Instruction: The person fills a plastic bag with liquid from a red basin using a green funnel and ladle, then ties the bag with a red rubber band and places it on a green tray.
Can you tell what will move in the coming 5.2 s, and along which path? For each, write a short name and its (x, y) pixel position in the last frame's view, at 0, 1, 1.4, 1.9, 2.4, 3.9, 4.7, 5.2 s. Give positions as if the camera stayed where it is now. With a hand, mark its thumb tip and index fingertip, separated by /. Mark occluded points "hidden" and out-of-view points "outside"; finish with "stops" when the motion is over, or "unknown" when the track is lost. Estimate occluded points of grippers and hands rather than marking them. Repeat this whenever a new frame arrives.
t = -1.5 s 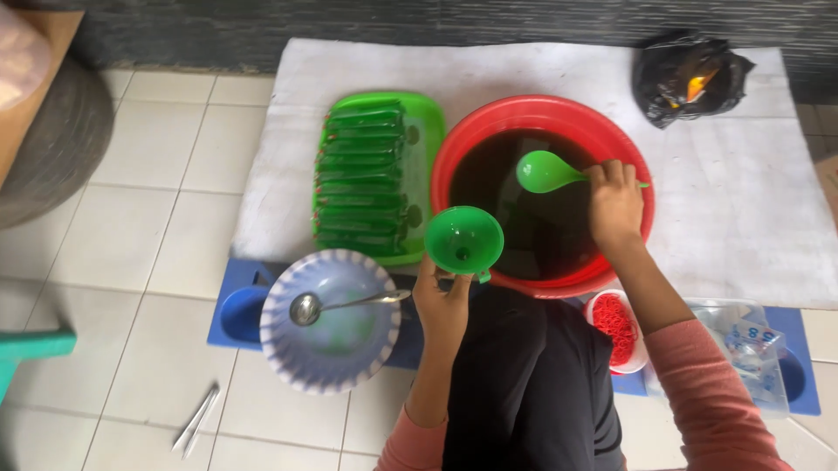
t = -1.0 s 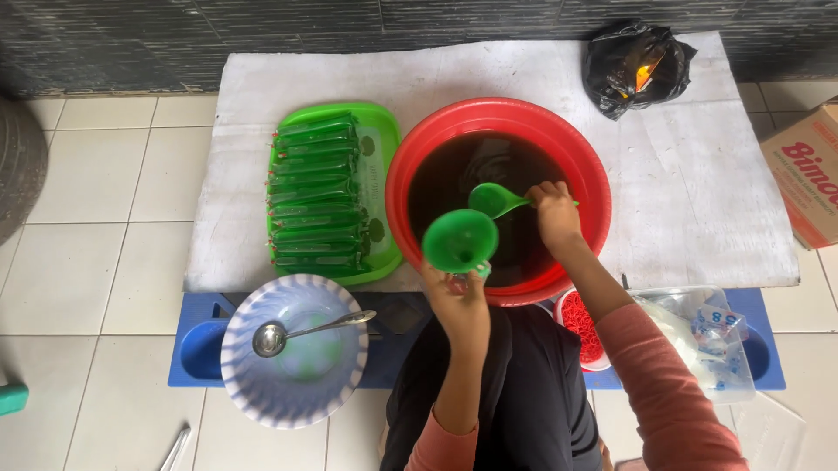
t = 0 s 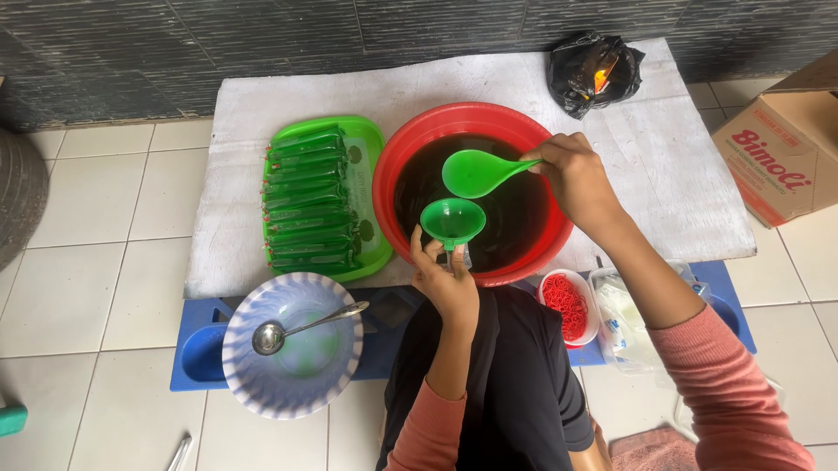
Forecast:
green plastic funnel: (453, 221) (441, 225) (423, 140) (431, 156) (428, 161) (443, 183) (436, 164) (433, 163)
green plastic ladle: (482, 171) (496, 166) (495, 195) (491, 196) (480, 217) (454, 129) (507, 196) (472, 226)
narrow clear plastic bag: (461, 259) (442, 231) (432, 216) (438, 200) (438, 208) stops
left hand: (456, 253)/(417, 230) (439, 243)/(400, 226) (426, 171)/(372, 139) (427, 177)/(384, 151) (431, 183)/(383, 156) (430, 194)/(398, 165) (432, 183)/(385, 153) (432, 183)/(384, 151)
right hand: (531, 165)/(528, 163) (559, 156)/(550, 160) (532, 188)/(528, 189) (521, 193)/(522, 193) (510, 209)/(508, 208) (509, 87)/(504, 93) (540, 187)/(535, 187) (502, 216)/(503, 219)

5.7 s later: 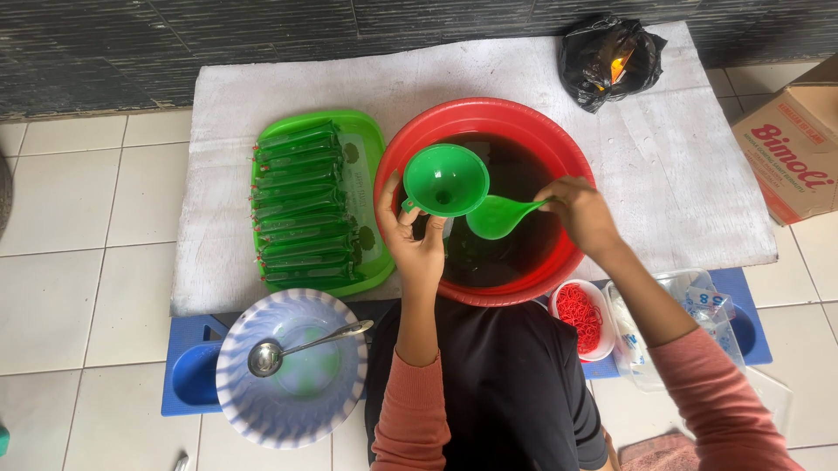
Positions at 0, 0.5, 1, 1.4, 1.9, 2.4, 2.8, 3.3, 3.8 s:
green plastic funnel: (445, 181) (444, 181) (443, 203) (447, 212) (446, 189) (449, 188) (386, 243) (223, 413) (232, 408)
green plastic ladle: (503, 215) (540, 151) (486, 161) (469, 173) (532, 129) (535, 178) (477, 221) (321, 370) (317, 388)
left hand: (444, 205)/(388, 170) (441, 208)/(396, 180) (443, 214)/(398, 182) (444, 215)/(397, 183) (445, 209)/(392, 175) (451, 207)/(397, 173) (383, 267)/(320, 241) (222, 451)/(144, 467) (238, 436)/(182, 446)
right hand: (539, 206)/(538, 202) (598, 139)/(592, 130) (564, 126)/(547, 125) (553, 124)/(540, 132) (593, 157)/(597, 147) (557, 217)/(561, 207) (505, 260)/(512, 251) (344, 371)/(343, 367) (262, 435)/(228, 444)

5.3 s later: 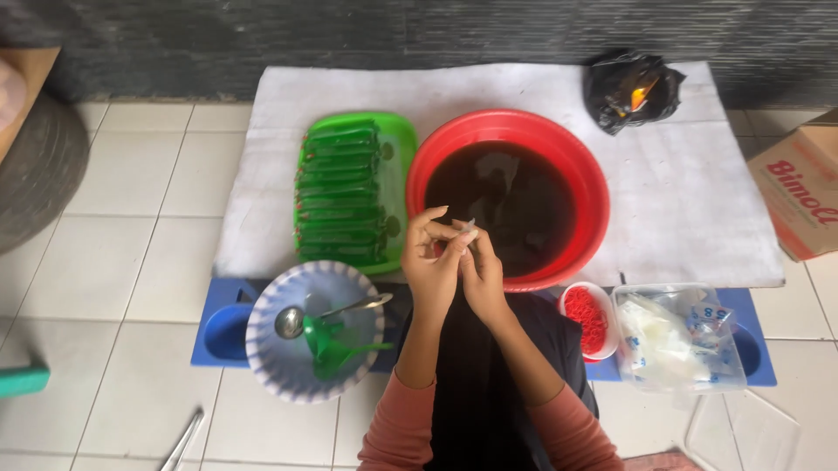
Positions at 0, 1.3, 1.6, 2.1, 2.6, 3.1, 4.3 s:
narrow clear plastic bag: (463, 233) (515, 242) (545, 275) (549, 355) (535, 359) (577, 433) (518, 364)
left hand: (473, 232)/(445, 208) (543, 216)/(517, 161) (561, 252)/(538, 200) (578, 329)/(567, 296) (547, 356)/(552, 330) (587, 404)/(580, 407) (529, 333)/(522, 347)
right hand: (461, 246)/(454, 227) (518, 239)/(522, 215) (569, 266)/(568, 240) (547, 332)/(546, 320) (531, 347)/(529, 342) (578, 389)/(547, 383) (513, 384)/(502, 358)

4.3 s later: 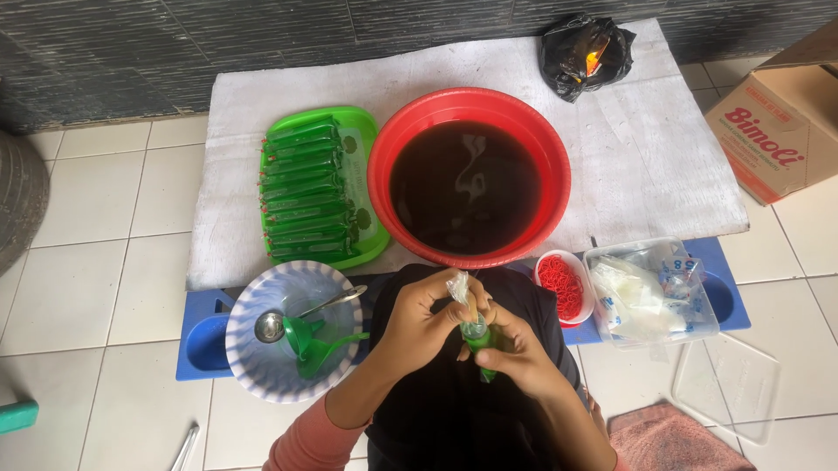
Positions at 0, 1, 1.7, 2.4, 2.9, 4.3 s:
narrow clear plastic bag: (475, 334) (519, 362) (559, 310) (556, 318) (487, 344) (544, 372)
red rubber band: hidden hidden hidden hidden (498, 314) (503, 348)
left hand: (476, 301)/(474, 317) (534, 323)/(533, 333) (574, 294)/(563, 299) (578, 317)/(565, 318) (501, 319)/(501, 327) (518, 299)/(520, 320)
right hand: (475, 355)/(465, 331) (533, 314)/(498, 374) (567, 290)/(568, 283) (569, 278)/(572, 278) (508, 319)/(504, 322) (510, 366)/(506, 394)

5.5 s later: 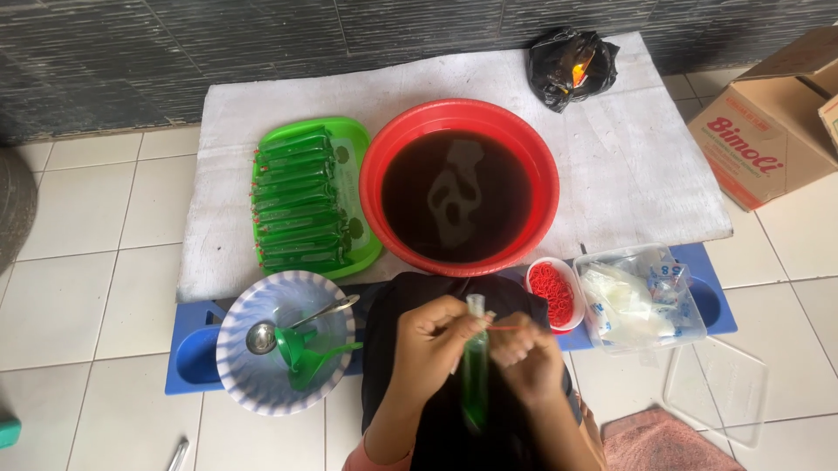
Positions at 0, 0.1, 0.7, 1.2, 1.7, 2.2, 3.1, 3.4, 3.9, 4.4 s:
narrow clear plastic bag: (475, 366) (464, 319) (495, 382) (474, 302) (469, 309) (473, 311) (458, 331) (463, 346) (483, 325) (481, 311)
red rubber band: (501, 328) (506, 326) (498, 347) hidden hidden hidden (480, 334) (482, 331) (485, 334) (488, 337)
left hand: (488, 321)/(484, 331) (471, 315)/(473, 319) (490, 325)/(488, 341) (494, 313)/(488, 325) (495, 325)/(496, 323) (486, 319)/(480, 321) (440, 317)/(447, 322) (450, 321)/(456, 325) (490, 317)/(484, 328) (488, 339)/(482, 338)
right hand: (526, 335)/(522, 338) (551, 327)/(552, 352) (478, 346)/(474, 357) (479, 363)/(466, 337) (463, 356)/(450, 340) (471, 355)/(472, 365) (514, 316)/(508, 352) (515, 324)/(489, 319) (485, 341)/(472, 335) (478, 348)/(492, 346)

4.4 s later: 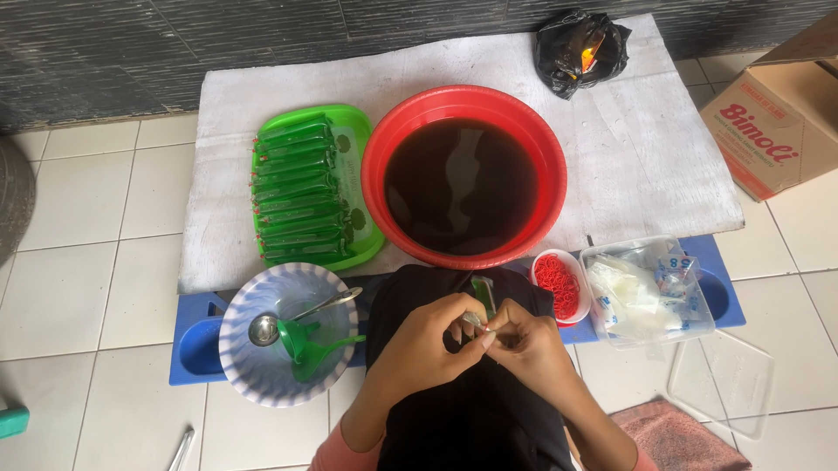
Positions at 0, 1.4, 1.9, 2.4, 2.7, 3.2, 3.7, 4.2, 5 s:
narrow clear plastic bag: (482, 304) (485, 301) (484, 320) (468, 313) (479, 317) (493, 322) (495, 332) (492, 329) (479, 312)
red rubber band: (488, 330) hidden hidden (461, 320) (459, 321) (535, 305) (507, 324) (513, 327) (485, 309)
left hand: (489, 333)/(483, 332) (486, 315)/(486, 310) (493, 332)/(486, 315) (492, 335)/(481, 321) (485, 325)/(466, 320) (494, 332)/(482, 340) (498, 338)/(492, 359) (489, 328)/(477, 307) (490, 317)/(481, 301)
right hand: (478, 340)/(492, 339) (493, 311)/(503, 313) (492, 333)/(492, 326) (481, 321)/(472, 308) (488, 321)/(489, 297) (539, 318)/(558, 305) (514, 318)/(507, 302) (500, 327)/(523, 315) (519, 317)/(515, 300)

